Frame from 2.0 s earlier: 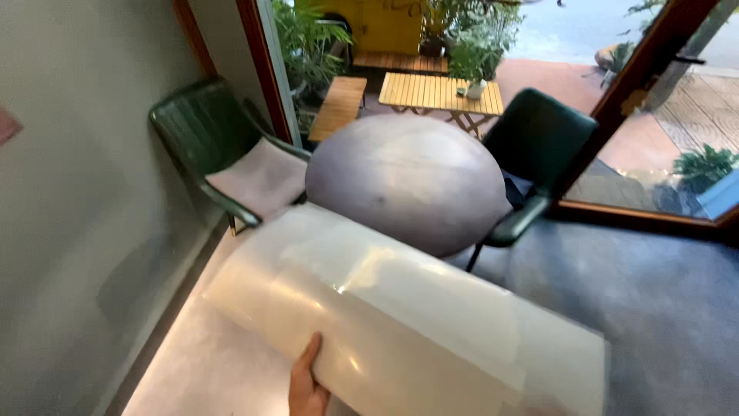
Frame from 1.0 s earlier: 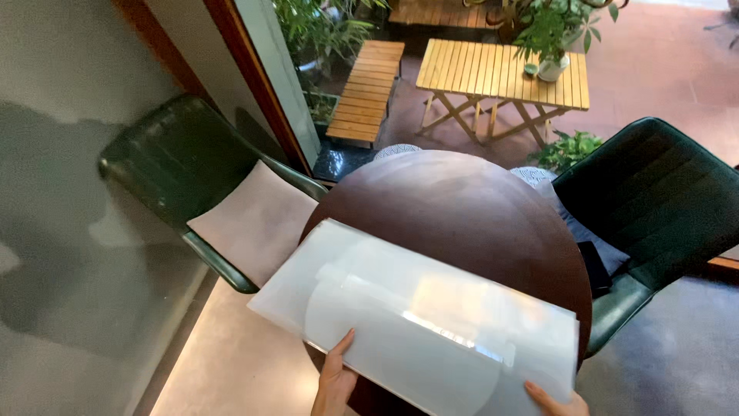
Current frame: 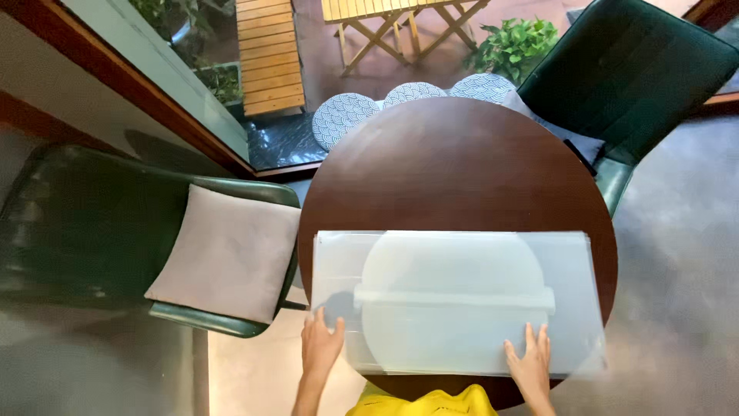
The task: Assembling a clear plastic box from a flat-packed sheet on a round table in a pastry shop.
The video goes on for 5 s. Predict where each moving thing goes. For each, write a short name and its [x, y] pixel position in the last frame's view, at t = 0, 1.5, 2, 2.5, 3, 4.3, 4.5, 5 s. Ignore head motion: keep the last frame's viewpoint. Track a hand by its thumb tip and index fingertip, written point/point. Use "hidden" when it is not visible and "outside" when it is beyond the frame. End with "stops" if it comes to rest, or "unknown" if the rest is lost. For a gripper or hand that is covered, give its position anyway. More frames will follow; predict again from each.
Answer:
stack of clear plastic sheets: [453, 303] [462, 304] [475, 289] [458, 288] [467, 302] [450, 285] [458, 283] [464, 282]
left hand: [338, 317]/[321, 308] [388, 274]/[373, 252] [414, 293]/[405, 291] [411, 368]/[420, 346] outside/[446, 354] [388, 348]/[405, 321] [383, 320]/[403, 293] [377, 295]/[408, 279]
right hand: [506, 340]/[529, 323] [562, 308]/[559, 304] [600, 314]/[595, 306] [507, 381]/[514, 348] [489, 397]/[491, 338] [459, 310]/[494, 324] [456, 310]/[494, 324] [463, 307]/[501, 320]

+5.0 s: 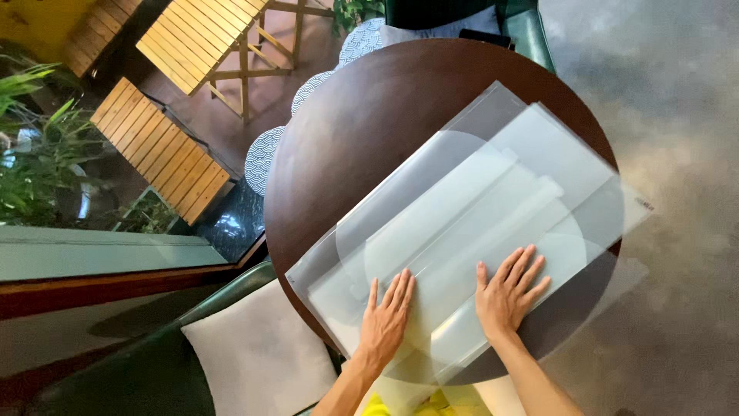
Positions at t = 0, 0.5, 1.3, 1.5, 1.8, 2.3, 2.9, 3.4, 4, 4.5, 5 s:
stack of clear plastic sheets: [464, 240] [461, 249] [459, 244] [468, 243] [480, 232] [497, 221] [507, 213] [504, 215] [505, 214] [512, 207] [507, 209]
clear plastic box sheet with rounded flaps: hidden hidden [396, 193] [395, 197] [403, 176] [433, 169] [441, 163] [444, 160] [443, 165] [444, 162] [441, 159]
left hand: [400, 311]/[413, 278] [393, 287]/[395, 245] [327, 160]/[349, 126] [357, 178]/[394, 160] [387, 183]/[390, 140] [406, 166]/[426, 146] [402, 172]/[427, 159] [418, 191]/[431, 148] [419, 192]/[438, 164] [419, 191]/[437, 164] [418, 189]/[435, 157]
right hand: [481, 263]/[522, 248] [477, 265]/[515, 252] [474, 262]/[504, 250] [474, 262]/[503, 245] [476, 260]/[507, 242] [483, 258]/[513, 242] [484, 258]/[512, 243] [488, 260]/[514, 241] [481, 240]/[503, 216] [426, 189]/[446, 162] [485, 236]/[510, 209]

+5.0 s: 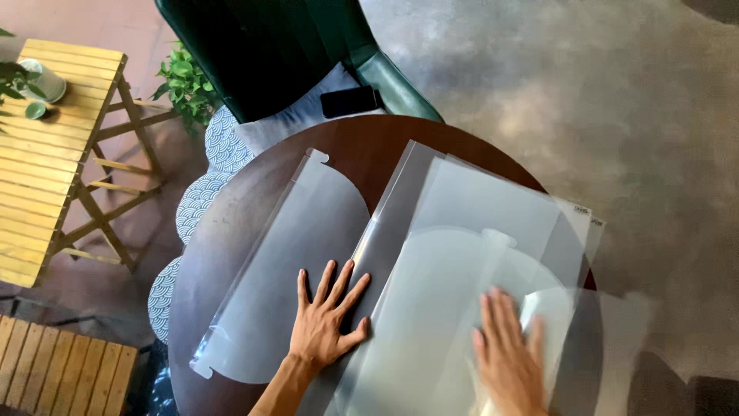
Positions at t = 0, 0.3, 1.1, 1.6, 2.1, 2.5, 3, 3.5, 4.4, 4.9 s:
stack of clear plastic sheets: [473, 295] [470, 293] [475, 318] [454, 291] [440, 285] [453, 294] [459, 305] [475, 340] outside outside
clear plastic box sheet with rounded flaps: [375, 272] [377, 274] [323, 292] [316, 292] [319, 295] [317, 296] [313, 294] [315, 302] [317, 284] [331, 301]
left hand: [368, 319]/[368, 275] [370, 319]/[370, 275] [289, 341]/[265, 305] [280, 343]/[248, 312] [284, 340]/[248, 310] [285, 339]/[250, 310] [287, 342]/[254, 311] [428, 371]/[352, 335] [440, 368]/[389, 332] outside
right hand: [469, 337]/[478, 298] [543, 389]/[565, 362] [403, 345]/[408, 310] [381, 284]/[386, 248] [357, 329]/[370, 292] [458, 300]/[464, 271] [543, 382]/[548, 384] outside/[535, 402] unknown

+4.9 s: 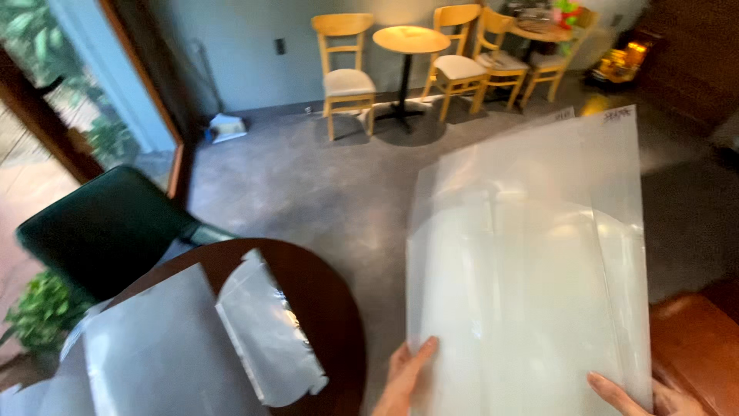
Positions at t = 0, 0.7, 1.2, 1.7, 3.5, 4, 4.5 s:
stack of clear plastic sheets: [529, 277] outside outside outside hidden hidden hidden
left hand: [433, 337]/[414, 343] [621, 415]/[612, 409] [659, 386]/[649, 383] outside unknown
right hand: [590, 374]/[603, 372] outside unknown

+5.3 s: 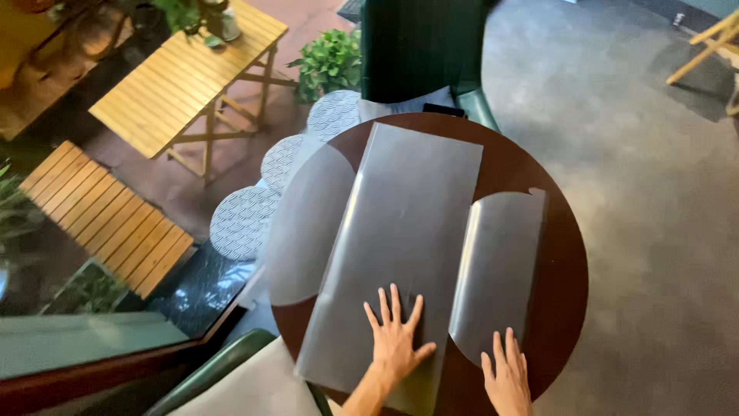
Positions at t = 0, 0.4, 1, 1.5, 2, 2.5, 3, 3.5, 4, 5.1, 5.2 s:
clear plastic box sheet with rounded flaps: [398, 260] [433, 268] [433, 254] [434, 252] [434, 252] [433, 253] [436, 248] [436, 247] [437, 247] [438, 238] [438, 237]
left hand: [437, 346]/[421, 295] [453, 331]/[442, 292] [432, 277]/[422, 242] [432, 276]/[421, 242] [432, 274]/[421, 242] [432, 276]/[422, 243] [430, 274]/[421, 239] [427, 275]/[420, 240] [478, 281]/[479, 239] [478, 268]/[476, 238] [477, 266]/[476, 238]
right hand: [481, 356]/[492, 330] [496, 320]/[498, 297] [497, 252]/[499, 254] [469, 272]/[470, 279] [497, 253]/[498, 259] [499, 235]/[500, 240] [452, 283]/[457, 257] [514, 250]/[509, 225] [517, 246]/[514, 224] [472, 183]/[464, 181] [473, 201]/[461, 198]

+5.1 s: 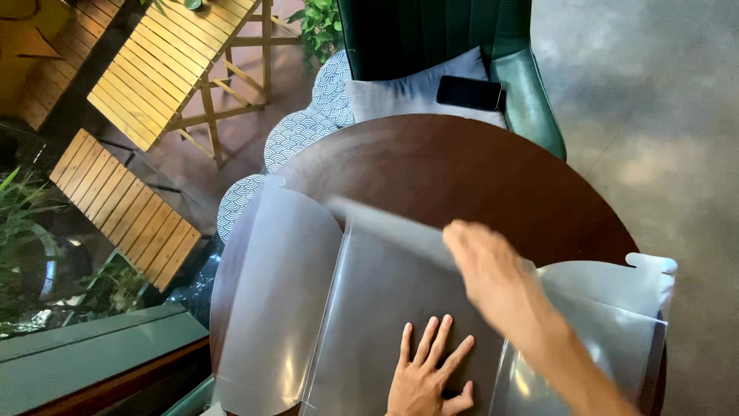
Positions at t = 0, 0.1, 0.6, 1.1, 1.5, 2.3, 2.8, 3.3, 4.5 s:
clear plastic box sheet with rounded flaps: [416, 329] [413, 330] [402, 372] [404, 372] [411, 356] [407, 344] [405, 343] [407, 345] [410, 338]
left hand: [471, 382]/[473, 337] [471, 380]/[471, 337] outside/[446, 413] [411, 297]/[406, 254] [412, 287]/[410, 248] [410, 289]/[410, 248] [411, 288]/[412, 248] [410, 289]/[422, 253] [433, 282]/[441, 240]
right hand: [468, 255]/[456, 250] [465, 292]/[448, 284] [462, 355]/[421, 327] [434, 364]/[418, 333] [440, 321]/[437, 293] [451, 300]/[466, 269] [449, 296]/[466, 266] [428, 281]/[432, 248] [490, 216]/[498, 188]

